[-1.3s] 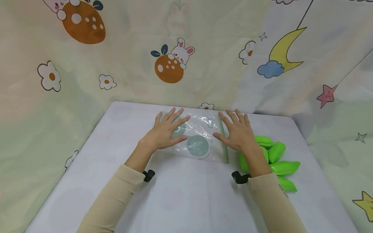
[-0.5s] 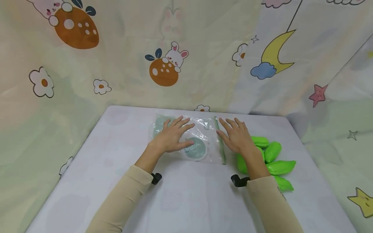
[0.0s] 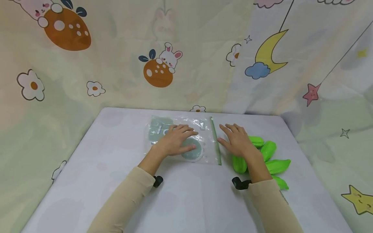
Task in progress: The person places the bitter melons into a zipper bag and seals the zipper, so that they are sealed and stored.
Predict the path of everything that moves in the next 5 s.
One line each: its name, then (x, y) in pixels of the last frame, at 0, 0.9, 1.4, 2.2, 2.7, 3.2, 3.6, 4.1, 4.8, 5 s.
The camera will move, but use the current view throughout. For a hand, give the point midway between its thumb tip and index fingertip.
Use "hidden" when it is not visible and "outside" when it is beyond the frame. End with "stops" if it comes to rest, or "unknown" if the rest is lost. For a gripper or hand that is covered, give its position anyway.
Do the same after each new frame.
left hand: (198, 140) (211, 148) (217, 149) (217, 151) (214, 150) (213, 152) (213, 156) stops
right hand: (221, 132) (226, 135) (229, 137) (235, 139) (232, 140) (235, 139) (228, 139) (222, 139) (216, 145) (216, 147)

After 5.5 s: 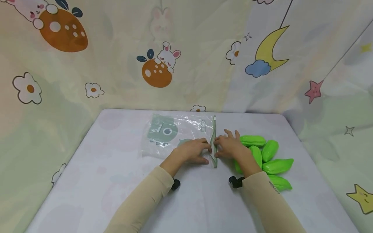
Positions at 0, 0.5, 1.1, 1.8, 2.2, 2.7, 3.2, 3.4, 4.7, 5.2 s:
clear zipper bag with green print: (180, 137) (178, 137) (178, 137) (179, 136) (178, 136) (178, 137) (178, 136) (177, 136) (173, 137) (171, 137)
left hand: (211, 159) (206, 159) (206, 157) (204, 150) (204, 150) (201, 150) (202, 149) (202, 149) (197, 148) (195, 149)
right hand: (216, 150) (216, 151) (215, 151) (215, 151) (216, 151) (215, 151) (215, 150) (215, 148) (237, 149) (236, 152)

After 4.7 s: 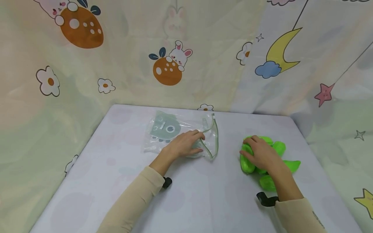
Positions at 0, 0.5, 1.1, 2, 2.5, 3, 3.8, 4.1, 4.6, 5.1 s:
green bitter melon: (247, 161) (246, 161) (243, 157) (239, 155) (234, 150) (229, 142) (221, 138) (218, 139) (214, 139) (211, 138)
left hand: (205, 146) (203, 146) (204, 146) (202, 147) (201, 146) (199, 146) stops
right hand: (244, 148) (243, 151) (241, 154) (237, 159) (234, 153) (228, 145) (221, 140) (217, 141) (215, 141) (213, 140)

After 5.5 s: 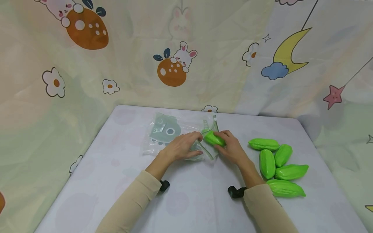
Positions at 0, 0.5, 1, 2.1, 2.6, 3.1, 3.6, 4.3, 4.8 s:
green bitter melon: (214, 138) (211, 137) (205, 135) (199, 135) stops
right hand: (216, 140) (215, 140) (213, 138) (222, 139) (228, 140) (239, 142) (250, 144) (261, 149) (263, 152)

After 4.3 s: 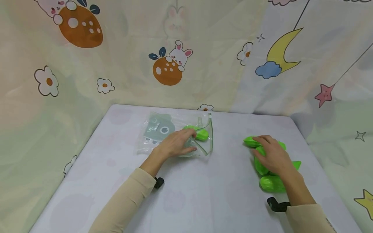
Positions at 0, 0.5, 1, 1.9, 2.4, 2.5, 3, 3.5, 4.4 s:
green bitter melon: (261, 162) (261, 161) (258, 160) (252, 154) (246, 153) (245, 152) (238, 147) (234, 145) (220, 142)
right hand: (256, 146) (257, 149) (256, 151) (249, 156) (246, 155) (245, 154) (239, 149) (234, 147) (220, 144)

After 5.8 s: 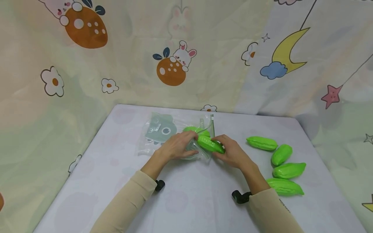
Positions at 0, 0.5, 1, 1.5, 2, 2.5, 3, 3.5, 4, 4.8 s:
green bitter melon: (210, 144) (208, 144) (203, 145) stops
right hand: (214, 148) (214, 146) (212, 148) (211, 147) (218, 146) (231, 146) (239, 152) (248, 159) (257, 164) (265, 171)

